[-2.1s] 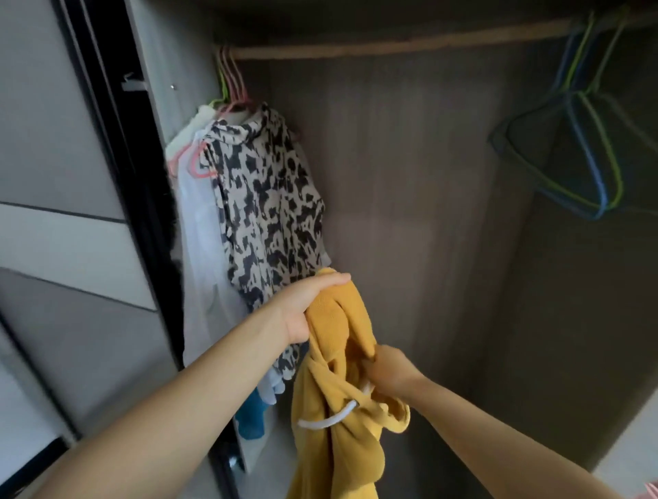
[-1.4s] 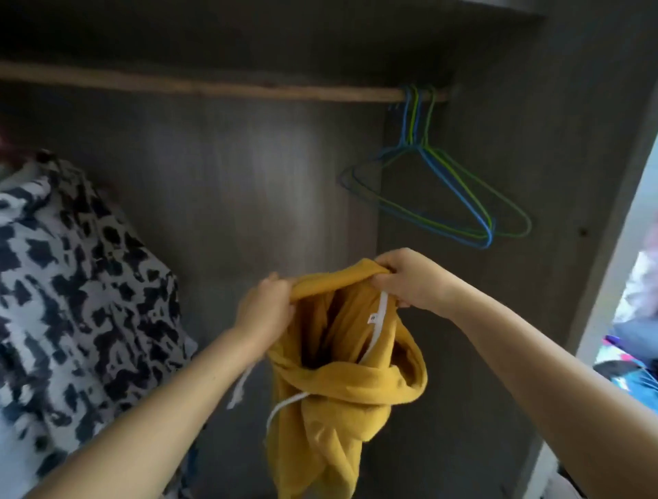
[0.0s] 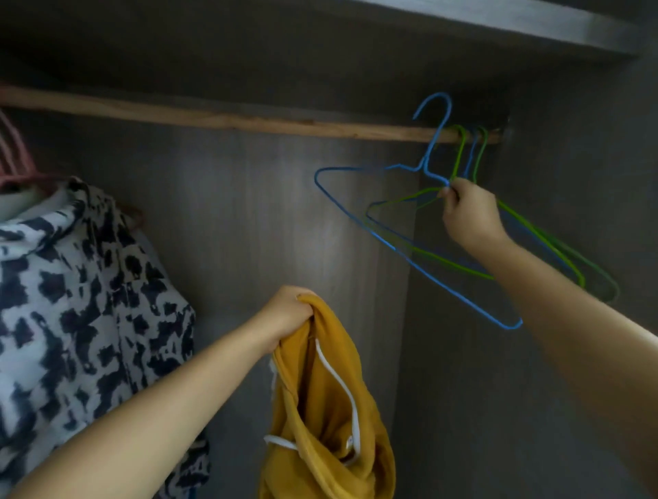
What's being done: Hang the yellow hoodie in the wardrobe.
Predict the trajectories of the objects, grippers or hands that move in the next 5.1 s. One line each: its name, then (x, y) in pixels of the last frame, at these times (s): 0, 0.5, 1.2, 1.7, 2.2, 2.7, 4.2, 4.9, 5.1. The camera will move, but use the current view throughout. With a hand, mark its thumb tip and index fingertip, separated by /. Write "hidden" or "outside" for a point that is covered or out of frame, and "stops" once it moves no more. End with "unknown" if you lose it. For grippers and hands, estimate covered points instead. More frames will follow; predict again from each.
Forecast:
yellow hoodie: (324, 412) outside (250, 496) outside outside outside (86, 374) (150, 434) hidden
blue wire hanger: (422, 221) (393, 262) (305, 347) (342, 441) (386, 450) (299, 327) (29, 164) hidden hidden
left hand: (307, 310)/(322, 313) (269, 348)/(282, 347) (250, 336)/(256, 345) (217, 363)/(225, 364) (325, 416)/(321, 381) (300, 394)/(299, 408) (41, 240)/(67, 207) (463, 494)/(476, 447) outside
right hand: (451, 190)/(447, 199) (441, 251)/(406, 272) (335, 349)/(305, 382) (342, 431)/(344, 497) (357, 436)/(363, 439) (286, 323)/(272, 317) (118, 188)/(123, 173) outside/(551, 498) outside

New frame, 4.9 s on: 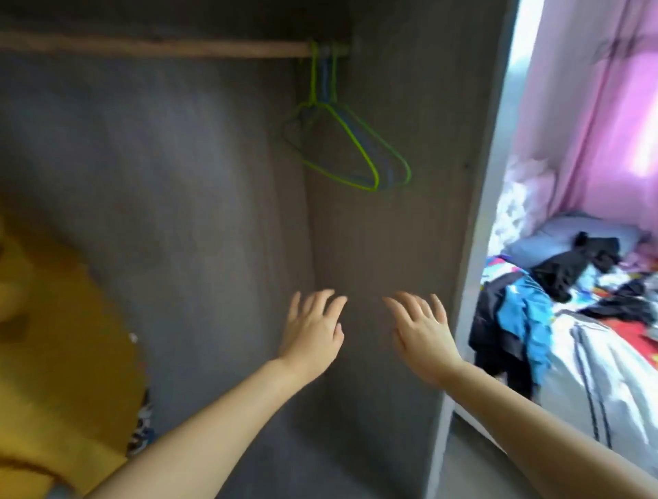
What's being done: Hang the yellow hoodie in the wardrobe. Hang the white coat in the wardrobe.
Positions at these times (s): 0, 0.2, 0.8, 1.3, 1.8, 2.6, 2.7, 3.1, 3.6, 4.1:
white coat with navy stripes: (601, 391) (601, 391) (601, 391) (601, 391) (601, 391) (601, 391) (590, 386) (591, 371) (642, 366) outside
left hand: (338, 321)/(344, 292) (439, 368)/(448, 339) (657, 443)/(654, 419) (613, 344)/(608, 334) (598, 315)/(591, 312) (548, 325)/(536, 314) (550, 327)/(536, 320) (590, 323)/(592, 320) (602, 308)/(604, 311) outside
right hand: (398, 336)/(390, 305) (518, 404)/(506, 368) outside outside outside/(654, 336) (564, 328)/(574, 329) (562, 326)/(570, 328) (613, 298)/(587, 301) outside outside

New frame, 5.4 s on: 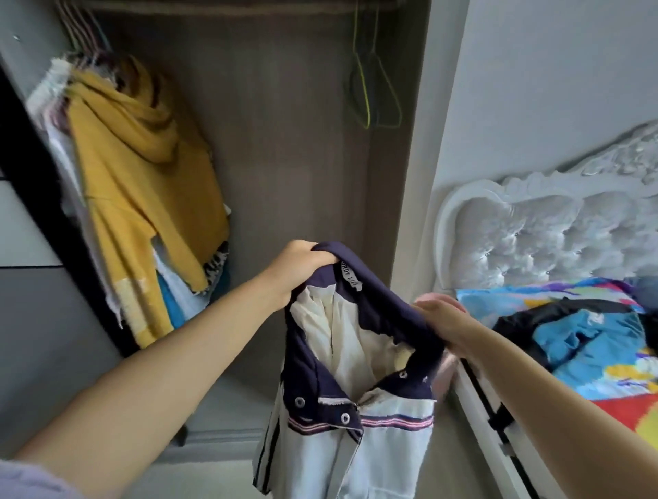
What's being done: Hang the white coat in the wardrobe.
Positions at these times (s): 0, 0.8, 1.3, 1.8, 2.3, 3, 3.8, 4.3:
white coat with navy stripes: (355, 391) (269, 259) (265, 213) (267, 201) (244, 228) (220, 227) (257, 233) (199, 180)
bright green wire hanger: (360, 87) (360, 87) (360, 87) (360, 84) (290, 124) (237, 171) (266, 170) (203, 109)
left hand: (333, 261)/(338, 263) (241, 195)/(240, 196) (264, 121)/(264, 123) (261, 120)/(261, 121) (240, 149)/(235, 150) (208, 136)/(206, 137) (249, 175)/(252, 180) (190, 134)/(180, 131)
right hand: (406, 316)/(398, 328) (310, 164)/(286, 151) (334, 103)/(332, 109) (366, 55)/(367, 51) (314, 95)/(302, 104) (241, 170)/(232, 188) (258, 167)/(253, 160) (201, 103)/(195, 94)

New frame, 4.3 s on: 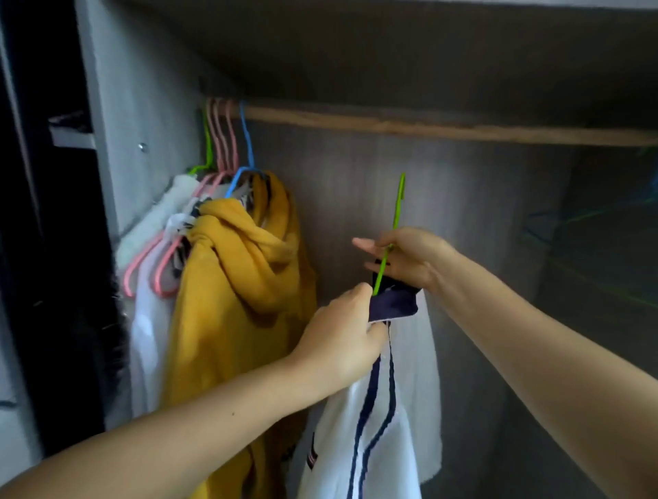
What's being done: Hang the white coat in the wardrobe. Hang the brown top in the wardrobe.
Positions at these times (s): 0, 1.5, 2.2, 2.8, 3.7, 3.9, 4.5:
white coat with navy stripes: (375, 401) (292, 378) stops
bright green wire hanger: (386, 262) (279, 183) stops
left hand: (378, 315)/(373, 317) (388, 319)/(392, 280) unknown
right hand: (376, 250)/(372, 236) (407, 291)/(417, 259) unknown

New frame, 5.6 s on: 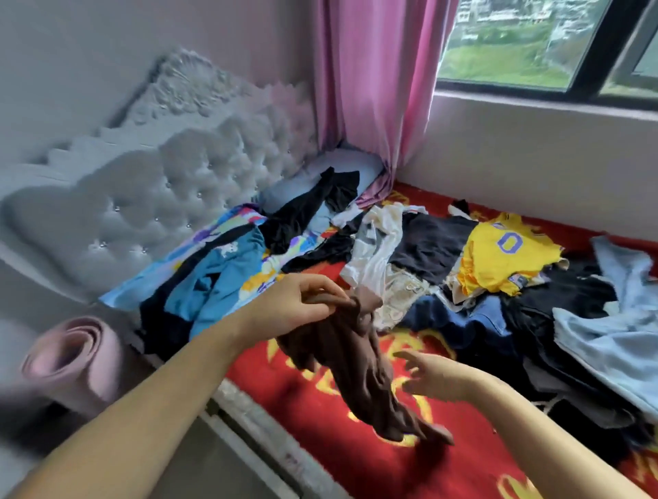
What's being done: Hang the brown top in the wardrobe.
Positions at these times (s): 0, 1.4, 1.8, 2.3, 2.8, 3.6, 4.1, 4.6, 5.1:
brown top: (350, 360) hidden hidden hidden hidden hidden outside outside outside
right hand: (402, 380)/(391, 347) outside outside outside outside unknown

